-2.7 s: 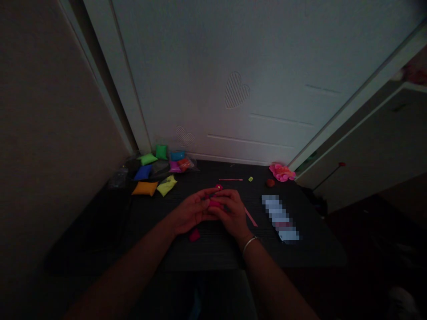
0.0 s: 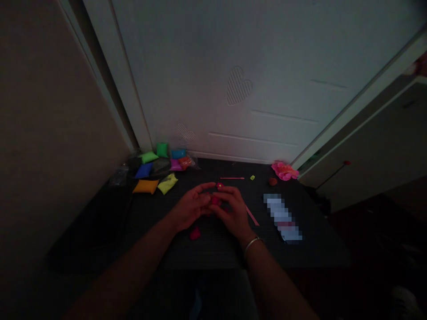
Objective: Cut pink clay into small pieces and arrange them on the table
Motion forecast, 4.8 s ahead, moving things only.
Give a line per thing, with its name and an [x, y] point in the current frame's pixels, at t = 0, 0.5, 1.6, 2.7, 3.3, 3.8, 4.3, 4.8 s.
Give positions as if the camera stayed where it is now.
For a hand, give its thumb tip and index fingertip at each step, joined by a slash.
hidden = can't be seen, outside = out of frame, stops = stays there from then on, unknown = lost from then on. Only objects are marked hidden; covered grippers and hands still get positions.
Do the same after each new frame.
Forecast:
larger pink clay lump: [195, 234] [195, 234] [195, 234] [195, 234] [195, 234] [209, 212] [214, 212] [215, 212]
small pink clay piece: [215, 201] [212, 202] [212, 201] [234, 212] hidden hidden hidden hidden
left hand: [212, 200]/[214, 185] [212, 197]/[212, 186] [212, 197]/[211, 184] [198, 182]/[201, 180] [194, 181]/[198, 179] [211, 201]/[216, 199] [215, 215]/[219, 210] [214, 212]/[220, 208]
right hand: [212, 206]/[213, 195] [210, 209]/[211, 197] [210, 208]/[211, 195] [234, 215]/[234, 209] [214, 228]/[211, 218] [213, 217]/[207, 203] [209, 218]/[208, 202] [207, 218]/[208, 199]

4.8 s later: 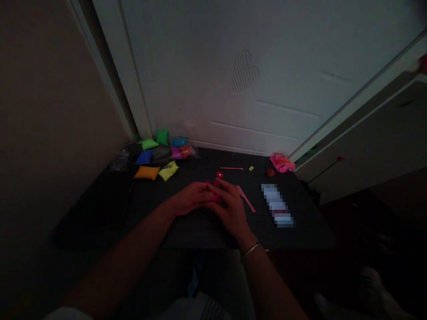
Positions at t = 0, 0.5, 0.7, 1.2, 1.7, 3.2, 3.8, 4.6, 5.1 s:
left hand: [215, 198]/[220, 194] [212, 194]/[221, 190] [210, 197]/[220, 186] [207, 202]/[220, 187] [207, 192]/[217, 183] [207, 194]/[216, 181] [206, 189]/[216, 179] [211, 193]/[217, 179] [212, 194]/[216, 188]
right hand: [208, 204]/[209, 186] [208, 202]/[208, 190] [206, 204]/[208, 187] [203, 207]/[203, 193] [212, 196]/[207, 189] [205, 200]/[204, 190] [210, 195]/[207, 186] [210, 199]/[209, 187] [216, 193]/[211, 188]

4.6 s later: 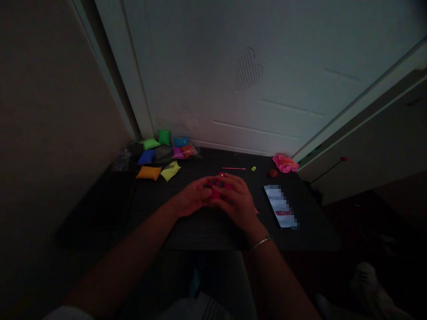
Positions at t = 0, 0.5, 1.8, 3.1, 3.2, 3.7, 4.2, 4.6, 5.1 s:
left hand: [214, 194]/[220, 179] [215, 195]/[219, 188] [214, 196]/[222, 195] [218, 201]/[225, 193] [218, 200]/[226, 193] [221, 200]/[226, 193] [222, 206]/[227, 193] stops
right hand: [213, 200]/[212, 188] [219, 195]/[214, 189] [210, 203]/[208, 190] [212, 198]/[213, 196] [212, 200]/[213, 198] [221, 192]/[216, 201] [220, 197]/[214, 198] [222, 195]/[214, 200] [233, 190]/[222, 192]

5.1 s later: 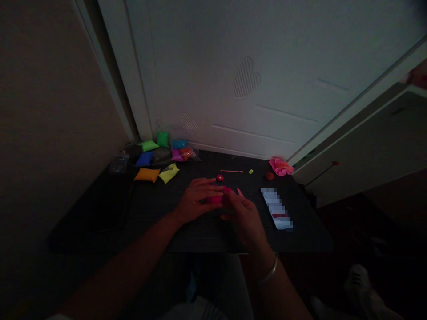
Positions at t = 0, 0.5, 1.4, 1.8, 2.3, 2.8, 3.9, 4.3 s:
larger pink clay lump: [216, 200] [217, 198] [218, 197] [218, 199] [217, 202] [206, 199] [203, 207] [202, 209]
left hand: [221, 207]/[224, 196] [218, 200]/[222, 194] [216, 200]/[221, 194] [218, 202]/[222, 195] [220, 206]/[224, 197] [209, 208]/[216, 196] [202, 217]/[206, 210] [201, 216]/[201, 204]
right hand: [231, 193]/[221, 194] [230, 197]/[218, 195] [214, 200]/[215, 198] [217, 199]/[217, 202] [217, 201]/[216, 205] [246, 205]/[242, 204] [244, 249]/[238, 247] [215, 229]/[210, 216]

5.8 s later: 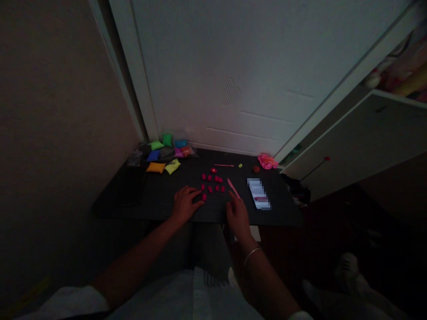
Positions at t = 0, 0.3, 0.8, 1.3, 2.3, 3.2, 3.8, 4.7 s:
larger pink clay lump: [204, 197] [205, 198] [205, 198] [205, 195] [208, 227] hidden hidden hidden
small pink clay piece: [223, 188] [223, 188] [220, 189] [213, 190] hidden hidden hidden hidden
left hand: [203, 202]/[202, 193] [198, 204]/[195, 190] [204, 205]/[203, 183] [204, 201]/[204, 179] [210, 204]/[216, 193] [206, 251]/[209, 252] [203, 184]/[213, 185] [198, 164]/[208, 160]
right hand: [230, 204]/[229, 193] [231, 204]/[230, 195] [221, 193]/[219, 183] [211, 196]/[217, 179] [205, 185]/[205, 186] [232, 182]/[229, 195] [208, 194]/[207, 185] [205, 172]/[209, 157]

